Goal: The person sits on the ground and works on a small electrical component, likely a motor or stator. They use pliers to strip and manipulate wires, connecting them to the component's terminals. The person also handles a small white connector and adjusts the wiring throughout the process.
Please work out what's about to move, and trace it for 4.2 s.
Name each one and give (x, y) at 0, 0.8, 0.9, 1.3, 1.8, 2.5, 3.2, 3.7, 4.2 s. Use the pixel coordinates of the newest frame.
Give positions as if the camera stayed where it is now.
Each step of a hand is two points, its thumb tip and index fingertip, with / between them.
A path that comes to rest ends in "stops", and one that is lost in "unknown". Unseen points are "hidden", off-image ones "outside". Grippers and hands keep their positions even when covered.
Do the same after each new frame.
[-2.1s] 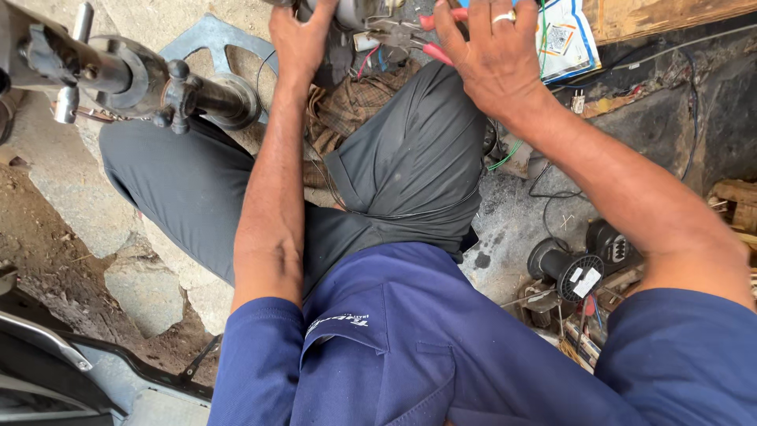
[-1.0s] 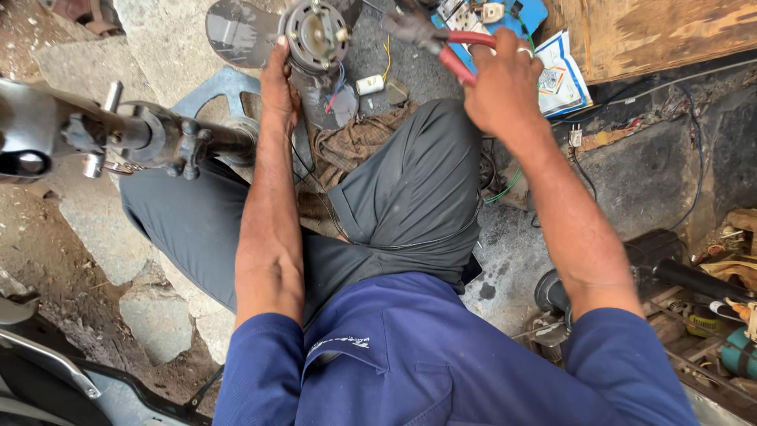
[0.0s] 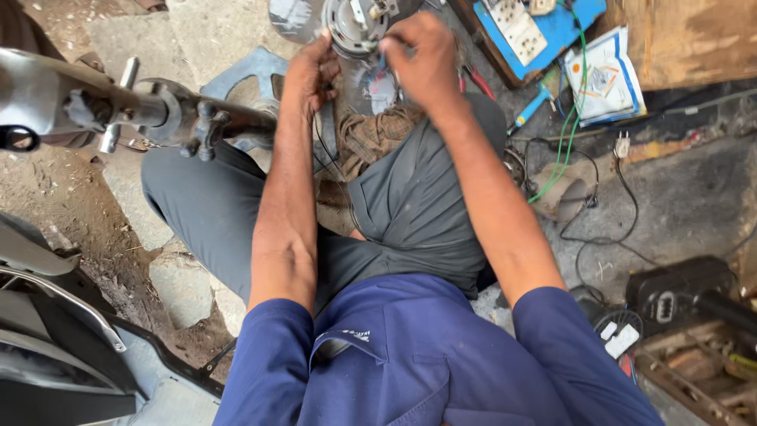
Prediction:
small fan motor with blades: (357, 24) (345, 13) (344, 18) (349, 19) stops
left hand: (326, 38)/(332, 42) (327, 41)/(323, 56) (328, 43)/(320, 56) (332, 44)/outside (336, 45)/(330, 27) (335, 44)/(331, 40) stops
right hand: (388, 46)/(394, 36) (364, 38)/(373, 25) (362, 39)/(378, 28) (362, 47)/(378, 35) (368, 40)/(378, 25) (365, 47)/(379, 32) (361, 50)/(376, 36) stops

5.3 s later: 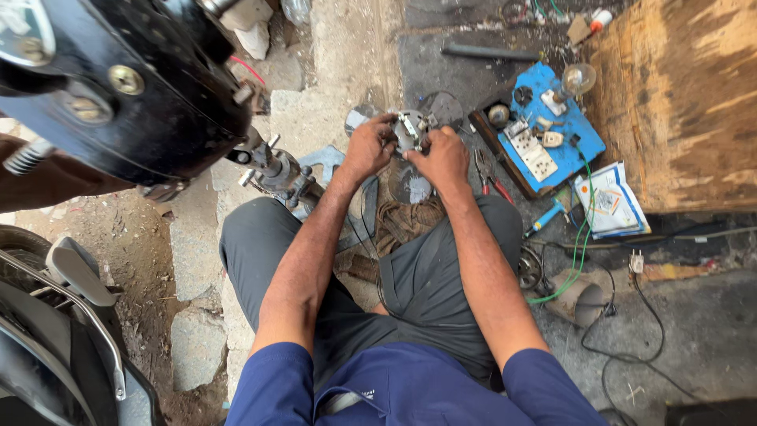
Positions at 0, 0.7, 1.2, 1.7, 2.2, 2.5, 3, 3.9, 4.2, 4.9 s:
right hand: (411, 154)/(427, 148) (412, 155)/(426, 148) (412, 153)/(427, 145) (415, 152)/(427, 144) (414, 151)/(424, 142) (413, 147)/(428, 136) (448, 192)/(447, 154) (405, 187)/(381, 156) (417, 119)/(396, 89) (421, 158)/(436, 151)

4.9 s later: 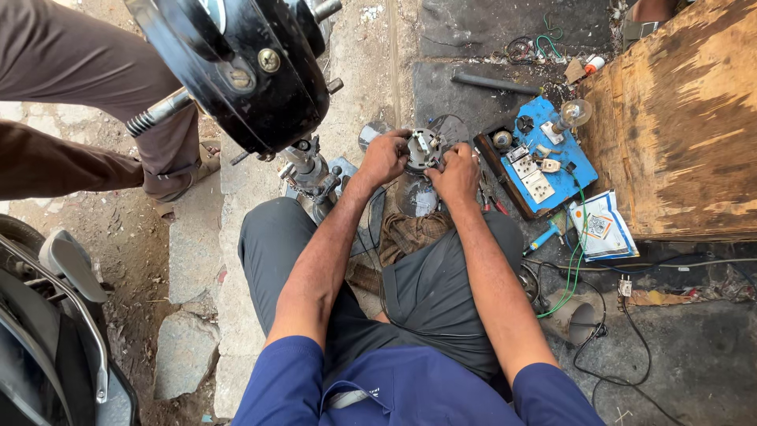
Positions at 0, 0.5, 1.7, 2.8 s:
left hand: (403, 159)/(405, 156) (407, 159)/(409, 152) (418, 156)/(416, 134) (395, 144)/(393, 149)
right hand: (430, 175)/(444, 170) (458, 159)/(465, 150) (430, 138)/(423, 141) (417, 159)/(428, 139)

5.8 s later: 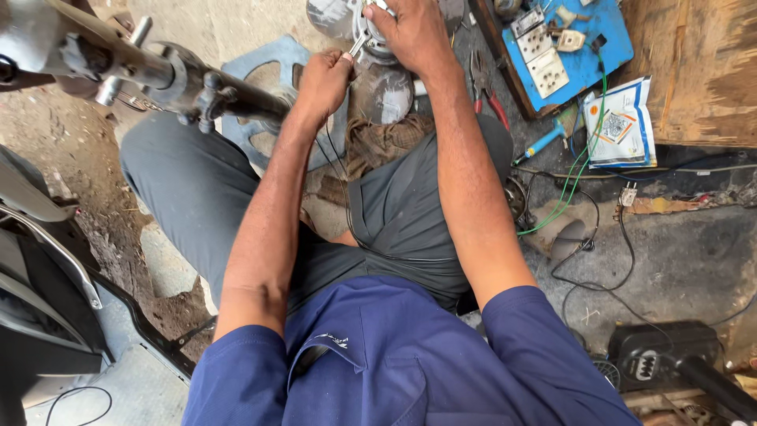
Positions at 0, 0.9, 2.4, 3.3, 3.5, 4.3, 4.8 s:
small fan motor with blades: (378, 32) (382, 34) (384, 34) (387, 18) (384, 24) stops
left hand: (348, 57)/(349, 71) (392, 77)/(401, 80) (359, 56)/(357, 72) (382, 55)/(374, 39) (368, 44)/(370, 26) (375, 30)/(367, 26) (374, 28)/(363, 24)

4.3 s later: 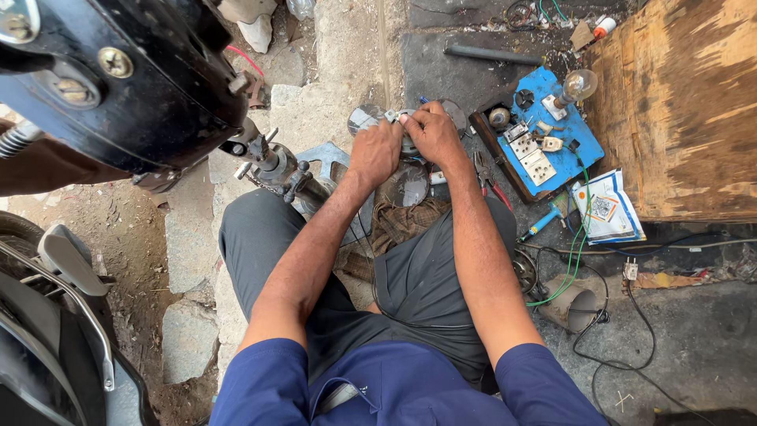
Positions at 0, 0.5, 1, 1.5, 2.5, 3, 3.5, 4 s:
small fan motor with blades: (405, 133) (401, 132) (405, 129) (403, 150) (390, 153) (387, 146) (392, 149) (388, 153)
left hand: (396, 138)/(391, 135) (396, 137)/(387, 134) (388, 140)/(388, 133) (392, 157)/(389, 150) (385, 144)/(383, 155) (382, 143)/(389, 154) (381, 135)/(384, 152) (379, 133)/(379, 152)
right hand: (403, 118)/(410, 123) (402, 119)/(411, 122) (414, 206)/(404, 176) unknown

